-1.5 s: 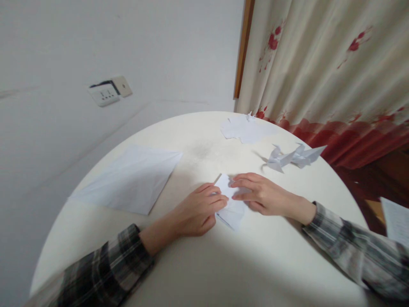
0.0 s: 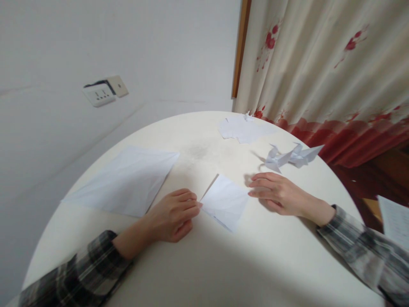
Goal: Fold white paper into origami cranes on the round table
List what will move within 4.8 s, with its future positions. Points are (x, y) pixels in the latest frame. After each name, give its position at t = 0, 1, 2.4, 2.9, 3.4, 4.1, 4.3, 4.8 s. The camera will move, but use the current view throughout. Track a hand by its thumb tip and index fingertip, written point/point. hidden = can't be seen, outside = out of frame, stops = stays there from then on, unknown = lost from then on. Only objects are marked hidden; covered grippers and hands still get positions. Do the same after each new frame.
partly folded white origami paper: (225, 202) (225, 196) (224, 192) (217, 187) (217, 188) (215, 187) (217, 186) (218, 180)
left hand: (191, 217)/(201, 217) (195, 225)/(203, 228) (207, 192)/(216, 186) (198, 181)/(202, 178) (197, 180)/(200, 179) (204, 195)/(212, 191) (208, 199)/(221, 193) (222, 189)/(224, 190)
right hand: (263, 198)/(250, 196) (247, 196)/(241, 180) (234, 183)/(223, 176) (232, 178)/(225, 172) (232, 179)/(227, 172) (233, 177)/(228, 172) (234, 177)/(227, 173) (232, 174)/(224, 168)

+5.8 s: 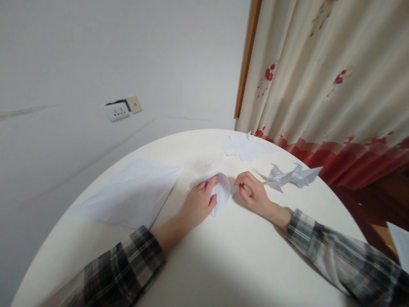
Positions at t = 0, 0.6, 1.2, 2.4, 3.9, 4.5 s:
left hand: (214, 195)/(219, 178) (215, 197)/(221, 180) (219, 203)/(224, 183) (227, 213)/(224, 200) (222, 209)/(225, 199) (221, 207)/(222, 200)
right hand: (242, 188)/(234, 188) (236, 195)/(228, 193) (233, 193)/(229, 192) (235, 188)/(233, 189) (233, 197)/(229, 194) (233, 199)/(226, 199)

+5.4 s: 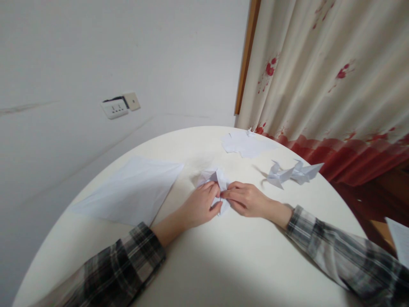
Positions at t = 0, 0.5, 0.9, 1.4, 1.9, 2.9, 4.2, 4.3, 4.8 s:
left hand: (219, 202)/(220, 200) (219, 207)/(220, 201) (218, 203)/(220, 201) (225, 209)/(219, 200) (226, 215)/(219, 201) (226, 214)/(219, 200) (222, 194)/(217, 192) stops
right hand: (232, 201)/(221, 200) (234, 203)/(221, 203) (234, 203)/(221, 203) (234, 202)/(221, 202) (234, 202)/(221, 202) (232, 211)/(222, 212) (229, 221)/(218, 222) stops

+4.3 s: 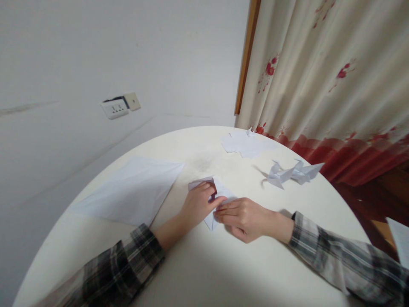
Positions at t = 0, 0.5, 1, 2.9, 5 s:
right hand: (229, 226)/(218, 227) (229, 225)/(218, 227) (229, 226)/(217, 226) (228, 225)/(218, 226) (227, 209)/(220, 208)

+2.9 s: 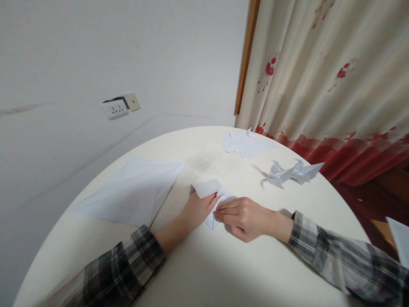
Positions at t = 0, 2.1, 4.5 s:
right hand: (228, 225)/(218, 226) (227, 209)/(220, 208) (226, 218)/(216, 216)

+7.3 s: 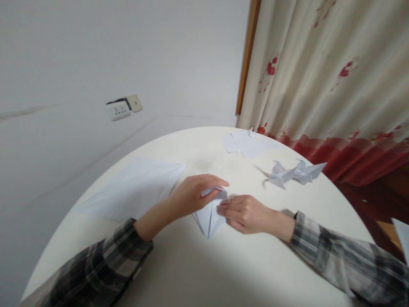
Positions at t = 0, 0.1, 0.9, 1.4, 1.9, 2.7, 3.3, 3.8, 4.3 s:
left hand: (219, 190)/(229, 189) (221, 192)/(231, 190) (219, 181)/(221, 180) (213, 182)/(220, 190) (226, 191)/(221, 187) (222, 183)/(222, 180) (221, 182)/(222, 187) (226, 187)/(226, 188) (224, 188)/(227, 189)

